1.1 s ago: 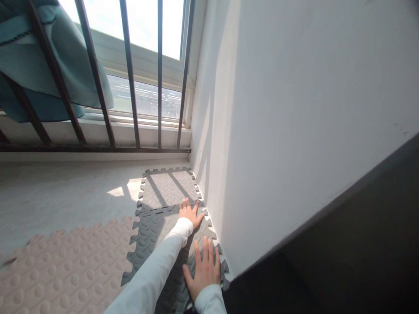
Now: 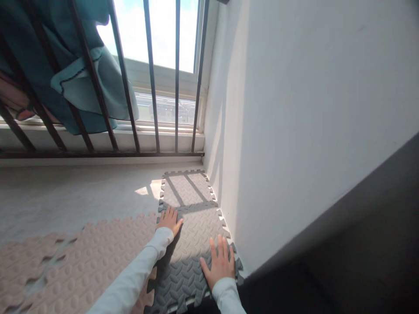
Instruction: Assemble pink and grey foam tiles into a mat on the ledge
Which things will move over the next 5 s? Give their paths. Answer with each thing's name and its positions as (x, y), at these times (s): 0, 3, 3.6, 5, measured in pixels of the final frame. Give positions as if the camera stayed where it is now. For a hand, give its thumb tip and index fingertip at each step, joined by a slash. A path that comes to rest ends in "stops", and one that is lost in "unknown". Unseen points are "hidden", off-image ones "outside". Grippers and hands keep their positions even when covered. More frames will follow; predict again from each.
pink foam tile: (23, 272) (56, 211) (130, 194) (129, 196)
left hand: (181, 218)/(176, 211) (89, 204)/(91, 192) (158, 206)/(161, 200) (161, 223)/(158, 211)

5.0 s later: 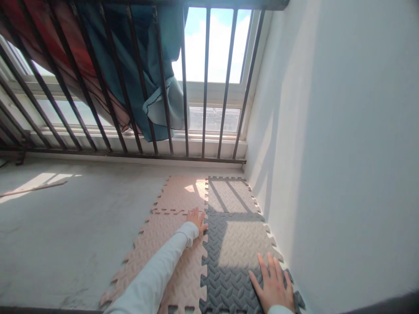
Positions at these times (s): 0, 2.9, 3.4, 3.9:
left hand: (206, 225)/(203, 213) (208, 188)/(207, 184) (212, 183)/(210, 180) (208, 234)/(205, 219)

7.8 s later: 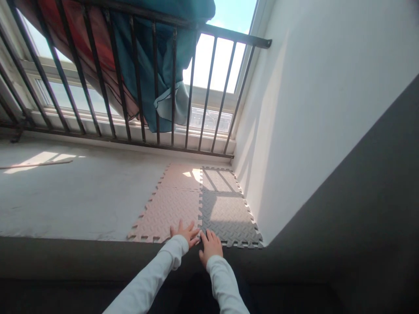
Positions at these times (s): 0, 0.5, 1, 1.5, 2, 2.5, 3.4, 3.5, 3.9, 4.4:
left hand: (199, 241)/(200, 229) (199, 242)/(199, 228) (199, 245)/(200, 230) (192, 256)/(201, 235) (190, 244)/(199, 235) (187, 249)/(200, 236) (193, 253)/(200, 236) stops
right hand: (201, 253)/(200, 232) (208, 245)/(202, 234) (208, 243)/(205, 242) (206, 254)/(204, 242) (201, 255)/(203, 234) (199, 256)/(203, 234) (199, 259)/(202, 234) (199, 256)/(202, 234) (203, 248)/(208, 234) (205, 252)/(210, 238)

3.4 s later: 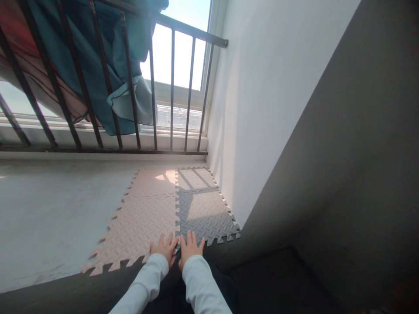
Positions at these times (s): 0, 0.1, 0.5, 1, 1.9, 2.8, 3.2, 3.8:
left hand: (172, 258)/(178, 238) (172, 258)/(179, 238) (172, 257)/(180, 239) (173, 255)/(180, 237) (174, 217)/(169, 210) (161, 198)/(156, 195) (134, 203)/(130, 201) (176, 224)/(179, 211)
right hand: (178, 262)/(181, 236) (178, 259)/(180, 236) (183, 250)/(187, 233) (184, 252)/(189, 237) (181, 264)/(181, 236) (165, 257)/(171, 238) (166, 258)/(170, 238) (168, 257)/(172, 233)

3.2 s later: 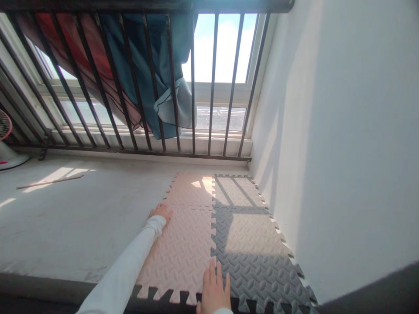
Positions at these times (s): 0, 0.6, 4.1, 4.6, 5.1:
left hand: (170, 210)/(167, 207) (211, 253)/(215, 233) unknown

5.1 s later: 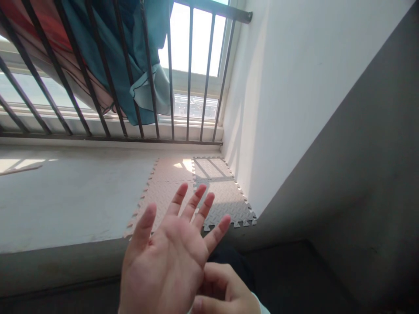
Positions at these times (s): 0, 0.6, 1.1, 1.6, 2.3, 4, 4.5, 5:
left hand: (150, 211)/(170, 195) (181, 204)/(185, 197) (185, 207)/(179, 205) unknown

